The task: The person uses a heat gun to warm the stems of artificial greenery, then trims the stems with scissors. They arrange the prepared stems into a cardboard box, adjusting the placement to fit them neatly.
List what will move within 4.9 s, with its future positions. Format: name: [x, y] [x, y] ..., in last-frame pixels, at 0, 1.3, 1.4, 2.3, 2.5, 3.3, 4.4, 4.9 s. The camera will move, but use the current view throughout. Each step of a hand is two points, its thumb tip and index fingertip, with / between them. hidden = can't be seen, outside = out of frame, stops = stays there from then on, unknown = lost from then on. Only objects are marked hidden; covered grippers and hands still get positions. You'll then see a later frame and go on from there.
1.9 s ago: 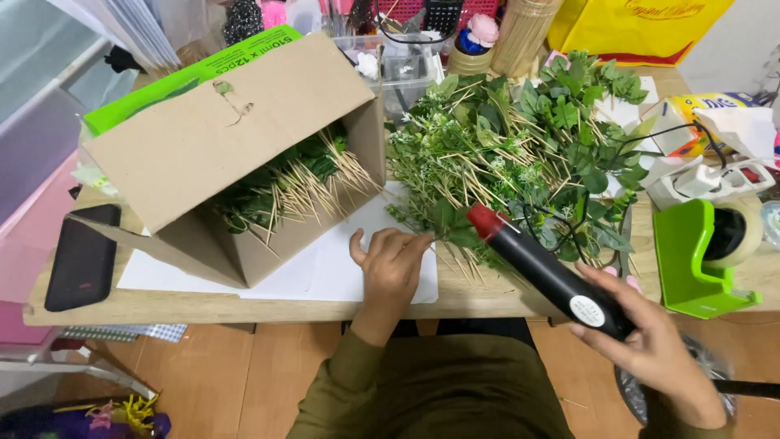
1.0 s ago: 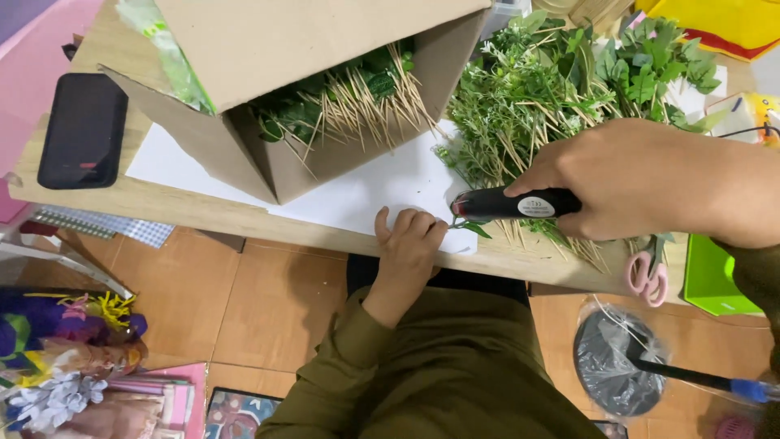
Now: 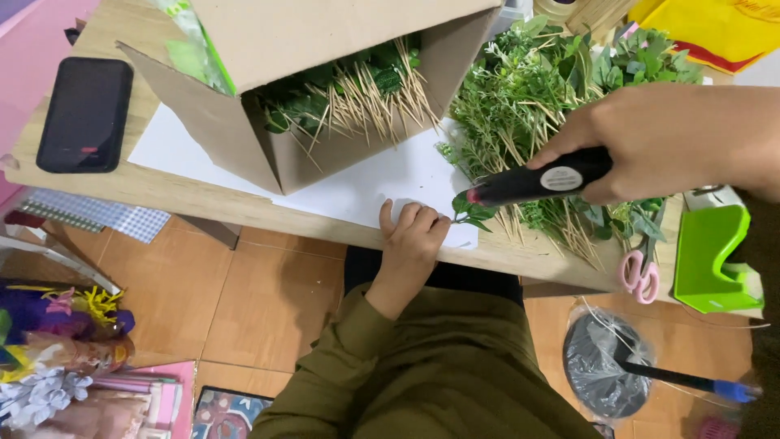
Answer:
black heat gun with red nozzle: [539, 179] [577, 175] [575, 189] [510, 208] [514, 208] [574, 195] [490, 245] [471, 193]
three-leaf sprig on a wooden pick: [467, 213] [466, 214] [465, 215] [469, 212] [469, 208] [467, 214] [441, 192] [502, 202]
left hand: [435, 224]/[440, 228] [429, 221]/[438, 230] [426, 221]/[440, 228] [437, 218]/[440, 232] [429, 219]/[438, 231] [434, 227]/[443, 230] [421, 224]/[424, 220] [476, 218]/[481, 216]
right hand: [591, 191]/[533, 166] [622, 192]/[567, 161] [625, 207]/[564, 173] [564, 211]/[509, 208] [552, 218]/[508, 201] [644, 207]/[573, 175] [511, 295]/[502, 239] [520, 231]/[522, 204]

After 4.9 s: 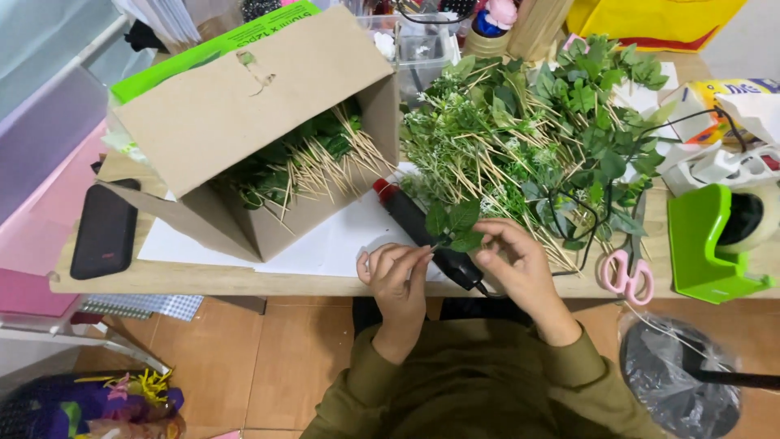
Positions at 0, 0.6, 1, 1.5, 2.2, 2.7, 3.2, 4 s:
three-leaf sprig on a wooden pick: [448, 232] [479, 233] [498, 241] [520, 255] [519, 263] [517, 271] [511, 263] [510, 265]
left hand: [428, 251]/[432, 248] [449, 252]/[457, 246] [471, 259]/[479, 251] [490, 267]/[496, 265] [481, 270]/[494, 272] [489, 273]/[496, 272] [488, 274]/[496, 271] [476, 273]/[483, 271]
right hand: [476, 255]/[475, 229] [470, 252]/[474, 246] [494, 242]/[493, 232] [498, 262]/[502, 233] [530, 259]/[518, 246] [541, 252]/[528, 258] [560, 249]/[515, 243] [558, 256]/[515, 249]

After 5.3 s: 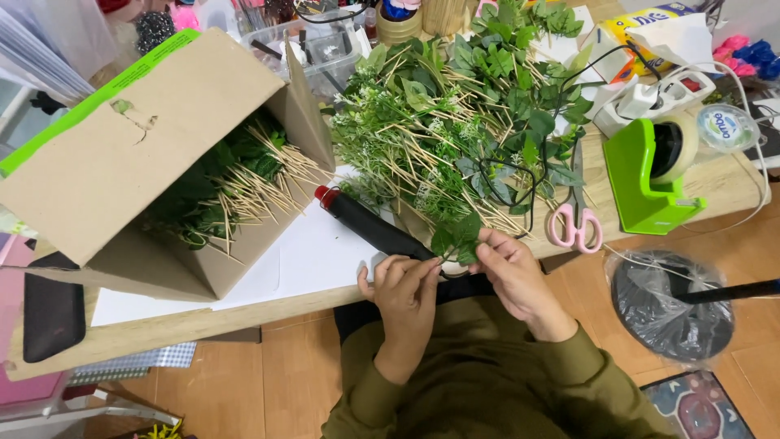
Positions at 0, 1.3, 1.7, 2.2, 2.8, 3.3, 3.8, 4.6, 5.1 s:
three-leaf sprig on a wooden pick: [455, 243] [480, 244] [485, 251] [471, 247] [456, 237] [470, 229] [490, 238] [501, 244] [507, 243]
pink-handled scissors: [575, 204] [575, 204] [575, 204] [573, 203] [580, 227] [635, 321] [566, 325] [564, 322] [571, 324]
left hand: [437, 265]/[439, 262] [472, 275]/[403, 231] [477, 262]/[476, 243] [473, 257]/[465, 236] [452, 256]/[450, 227] [462, 244]/[463, 216] [480, 254]/[485, 224] [492, 260]/[497, 229] [497, 261]/[501, 232]
right hand: [476, 244]/[465, 242] [491, 247]/[493, 241] [497, 255]/[496, 247] [557, 225]/[581, 223] [583, 244]/[592, 261] [653, 372]/[622, 332] [609, 374]/[570, 347] [596, 372]/[583, 348] [613, 378]/[585, 352]

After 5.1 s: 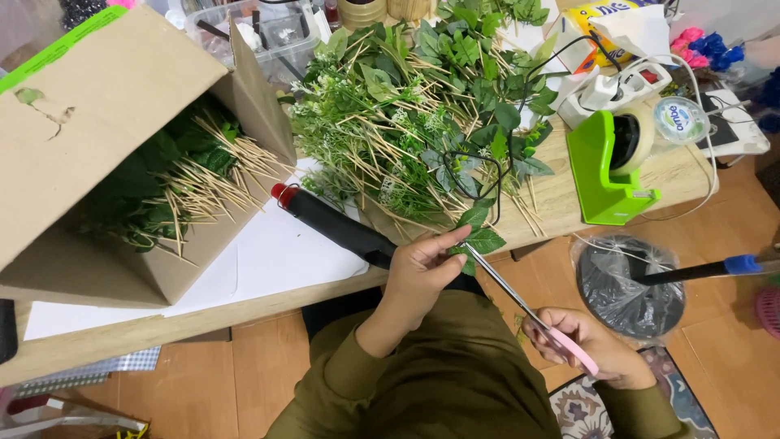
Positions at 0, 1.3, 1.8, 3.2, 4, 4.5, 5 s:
three-leaf sprig on a wooden pick: [473, 238] [460, 232] [450, 226] [460, 228] [460, 247] [455, 249] [438, 250]
pink-handled scissors: [535, 317] [544, 322] [570, 287] [528, 202] stops
left hand: [462, 256]/[467, 226] [450, 246]/[452, 225] [446, 248]/[443, 222] [463, 261]/[467, 233] [456, 278]/[456, 270] [459, 281]/[452, 271] [440, 277]/[440, 271]
right hand: [575, 368]/[549, 342] [583, 368]/[549, 352] [578, 328]/[577, 317] [461, 243]/[463, 242] [471, 264]/[471, 254] [459, 256]/[463, 258] [477, 235]/[466, 248]

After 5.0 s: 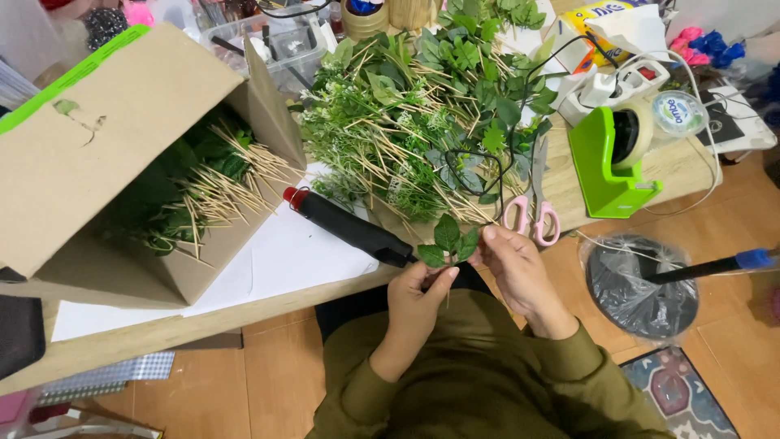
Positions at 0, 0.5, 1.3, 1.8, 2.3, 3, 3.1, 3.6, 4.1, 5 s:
black heat gun with red nozzle: [349, 228] [349, 228] [455, 229] [450, 235] [451, 235] [446, 245] [448, 228] [451, 237] [444, 253] [432, 250]
three-leaf sprig on a wooden pick: [447, 248] [363, 256] [326, 200] [352, 205] [353, 207] [349, 210] [353, 213] [363, 220] [354, 215] [350, 222]
left hand: [451, 273]/[450, 268] [384, 277]/[382, 274] [339, 221]/[339, 243] [348, 224]/[350, 217] [337, 231]/[343, 227] [329, 237]/[339, 232] [326, 240]/[340, 233] [331, 246]/[342, 233] [324, 244]/[339, 234] [336, 249]/[349, 243]
right hand: [486, 231]/[475, 244] [410, 261]/[409, 237] [485, 291]/[470, 252] [485, 282]/[474, 226] [489, 277]/[472, 229] [492, 288]/[471, 237] [487, 274]/[471, 221] [490, 280]/[473, 228] [486, 295]/[467, 242] [476, 292]/[456, 236]

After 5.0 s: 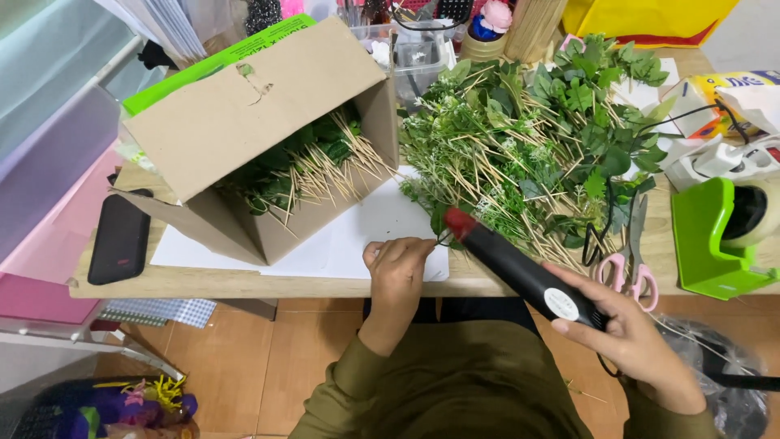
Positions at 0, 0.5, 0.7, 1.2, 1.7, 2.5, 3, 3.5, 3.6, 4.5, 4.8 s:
black heat gun with red nozzle: [524, 273] [490, 281] [448, 255] [428, 232] stops
three-leaf sprig on a wooden pick: [441, 227] [417, 222] [431, 228] [447, 236] [470, 243] [490, 252] [487, 269] [311, 138] [317, 128] hidden hidden
left hand: [420, 249]/[435, 246] [406, 249]/[410, 243] [418, 254]/[422, 249] [434, 257]/[437, 253] [449, 259]/[453, 254] [471, 269]/[475, 265] [458, 278]/[468, 274] [328, 147]/[323, 146] [331, 124]/[337, 145] [402, 195]/[395, 180] [395, 196]/[406, 186]
right hand: [556, 327]/[546, 267] [516, 343]/[505, 266] [461, 301]/[461, 246] [468, 263]/[472, 225] [468, 253]/[470, 254] [493, 240]/[488, 235] [498, 250]/[488, 253] [520, 259]/[513, 245] [518, 272]/[511, 256] [593, 278]/[584, 265] [615, 164]/[620, 150]

